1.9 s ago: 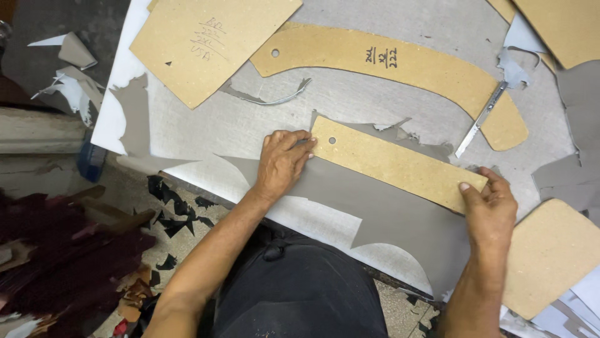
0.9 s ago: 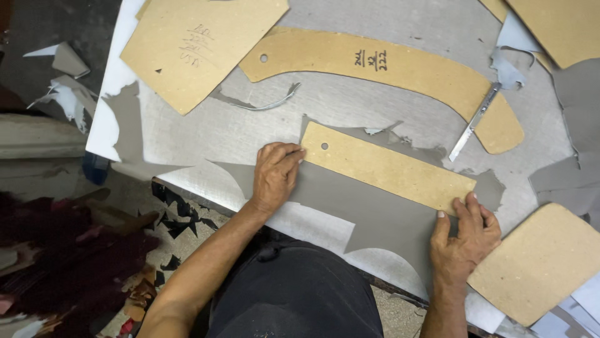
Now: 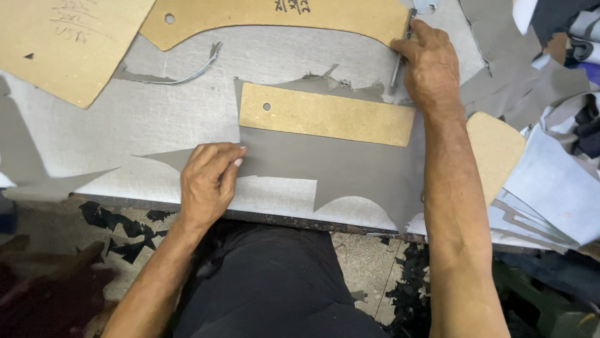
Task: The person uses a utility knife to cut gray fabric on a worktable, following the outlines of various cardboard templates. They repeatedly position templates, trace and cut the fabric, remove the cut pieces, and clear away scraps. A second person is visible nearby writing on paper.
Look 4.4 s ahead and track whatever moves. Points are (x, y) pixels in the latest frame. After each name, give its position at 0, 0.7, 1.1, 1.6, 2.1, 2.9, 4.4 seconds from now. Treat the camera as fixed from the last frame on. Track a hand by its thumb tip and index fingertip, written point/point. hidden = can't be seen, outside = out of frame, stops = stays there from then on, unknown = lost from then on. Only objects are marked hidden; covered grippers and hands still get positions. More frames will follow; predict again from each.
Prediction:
metal utility knife: (401, 53) (335, 80) (273, 85) (448, 118) (418, 136) (407, 186) (277, 136)
left hand: (236, 160)/(242, 153) (322, 176)/(313, 127) (321, 175)/(313, 131) (306, 162)/(299, 131) (382, 161)/(401, 124) (315, 117)/(309, 117) (264, 109)/(312, 113)
right hand: (412, 52)/(396, 45) (352, 96)/(345, 75) (299, 97)/(281, 80) (458, 136)/(445, 114) (414, 146)/(418, 128) (393, 200)/(403, 183) (303, 152)/(287, 132)

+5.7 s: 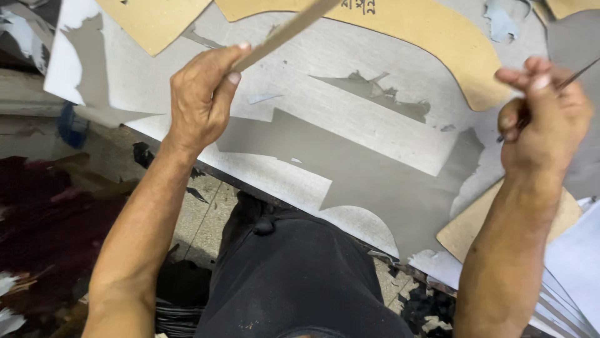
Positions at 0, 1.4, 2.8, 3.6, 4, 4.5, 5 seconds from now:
rectangular cardboard cuff template: (292, 28) (352, 166) stops
metal utility knife: (555, 91) (452, 175) (418, 228) (428, 216) (336, 129) (456, 194) (434, 207)
left hand: (239, 69)/(247, 51) (272, 154)/(276, 125) (275, 158)/(288, 132) (285, 160)/(297, 134) (330, 215)/(338, 167) (323, 204)/(329, 169) (389, 222)/(420, 191)
right hand: (538, 83)/(526, 81) (424, 182)/(429, 168) (411, 215)/(424, 204) (425, 220)/(442, 205) (354, 150)/(345, 131) (468, 211)/(458, 189) (431, 217)/(442, 198)

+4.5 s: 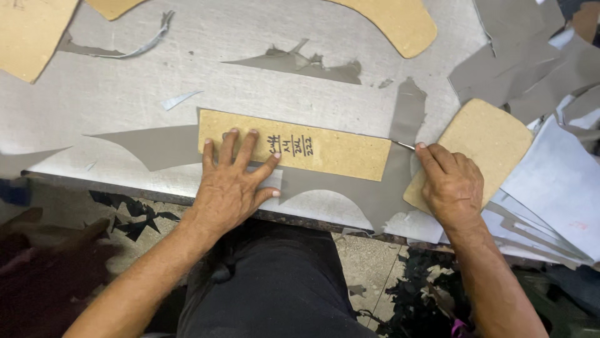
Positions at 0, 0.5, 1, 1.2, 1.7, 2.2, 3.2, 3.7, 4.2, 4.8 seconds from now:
rectangular cardboard cuff template: (293, 146) (293, 146) (293, 146) (293, 146) (293, 146) (293, 146) (284, 104) (208, 17) stops
metal utility knife: (411, 147) (394, 167) (386, 211) (387, 224) (233, 148) (246, 166) (396, 198) (377, 167) (425, 49) (326, 121)
gray fabric strip with pale blue back: hidden hidden hidden hidden hidden hidden (296, 148) (307, 150) (308, 100) (308, 81)
left hand: (281, 195)/(278, 157) (353, 194)/(375, 154) (354, 179)/(361, 157) (308, 142)/(299, 130) (282, 128)/(292, 129) (259, 137)/(305, 138) (216, 133)/(237, 91) (247, 140)/(243, 120) (219, 102)/(216, 91) (295, 87)/(311, 45)
right hand: (427, 162)/(412, 142) (394, 178)/(399, 156) (382, 222)/(391, 205) (371, 230)/(381, 212) (229, 147)/(235, 136) (261, 185)/(249, 168) (407, 199)/(404, 177) (375, 163)/(380, 157) (425, 55)/(439, 31) (324, 88)/(324, 70)

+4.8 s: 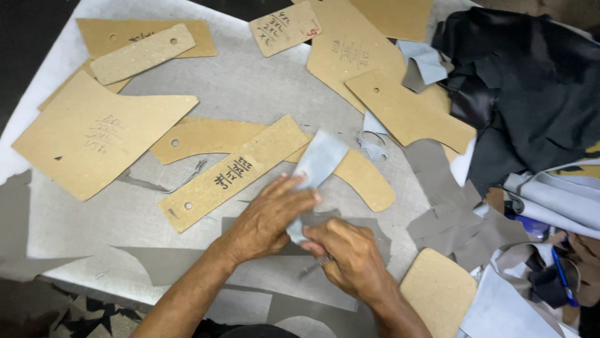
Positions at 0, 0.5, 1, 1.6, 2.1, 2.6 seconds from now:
metal utility knife: (314, 267) (384, 277) (386, 232) (482, 229) (406, 337) outside
irregular gray fabric piece: (314, 310) (314, 310) (314, 310) (314, 310) (314, 310) (341, 314)
gray fabric strip with pale blue back: (314, 174) (302, 270) (296, 240) (372, 208) (401, 195) (431, 181)
gray fabric strip with pale blue back: (305, 230) (305, 230) (301, 238) (394, 223) hidden hidden
left hand: (292, 228)/(307, 204) (243, 278)/(256, 263) (232, 245)/(217, 225) (304, 194)/(302, 173) (272, 231)/(277, 226) (284, 304)/(277, 298)
right hand: (315, 241)/(316, 229) (371, 267)/(374, 278) (370, 229)/(382, 239) (454, 226)/(466, 230) (397, 324)/(400, 318) (349, 337)/outside

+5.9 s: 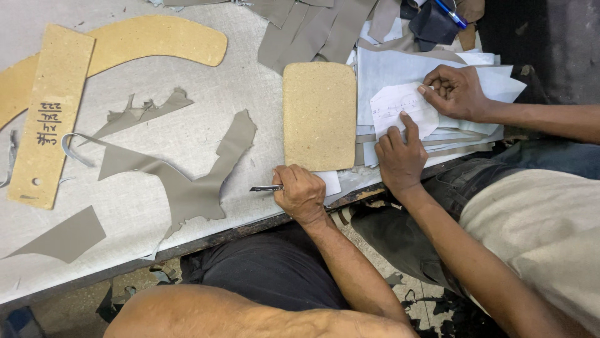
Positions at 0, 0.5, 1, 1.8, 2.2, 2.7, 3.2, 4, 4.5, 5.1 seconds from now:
metal utility knife: (269, 188) (268, 188) (268, 183) (291, 171) (298, 168) (299, 168) (297, 169) (299, 170) (298, 169) (295, 167)
right hand: (280, 172)/(281, 170) (278, 171)/(279, 171) (279, 170)/(281, 169) (291, 161)/(297, 165) (298, 158)/(307, 164) (299, 158)/(306, 165) (296, 158)/(305, 166) (297, 160)/(305, 167) (297, 160)/(304, 166) (294, 159)/(298, 161)

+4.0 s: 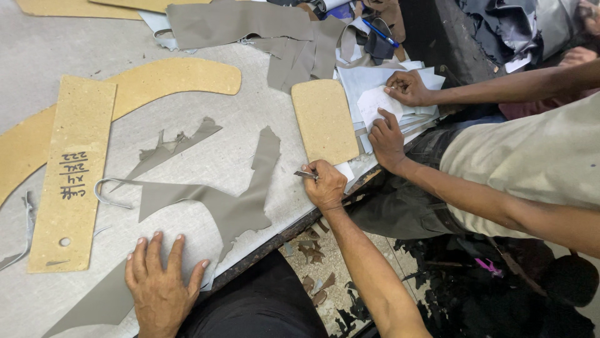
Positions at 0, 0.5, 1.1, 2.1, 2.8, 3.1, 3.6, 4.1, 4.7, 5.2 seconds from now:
metal utility knife: (307, 175) (306, 175) (301, 174) (270, 155) (265, 172) (269, 179) (270, 182) (263, 169) (260, 172) (259, 173)
irregular gray fabric piece: (239, 209) (239, 209) (239, 209) (244, 214) (228, 212) (238, 207) (246, 200) (250, 198) (253, 197) (259, 196)
left hand: (206, 263)/(180, 239) (205, 263)/(180, 238) (167, 262)/(150, 249) (192, 229)/(181, 233) (160, 202)/(150, 201) (167, 189)/(150, 182) (169, 187)/(143, 168) (176, 184)/(142, 164) stops
right hand: (304, 166)/(312, 170) (303, 166)/(310, 170) (299, 168)/(303, 168) (263, 164)/(268, 164) (261, 166)/(269, 164) (267, 175)/(270, 172) (268, 168)/(272, 165) (266, 162)/(275, 150) (265, 167)/(277, 148) (355, 147)/(348, 135)

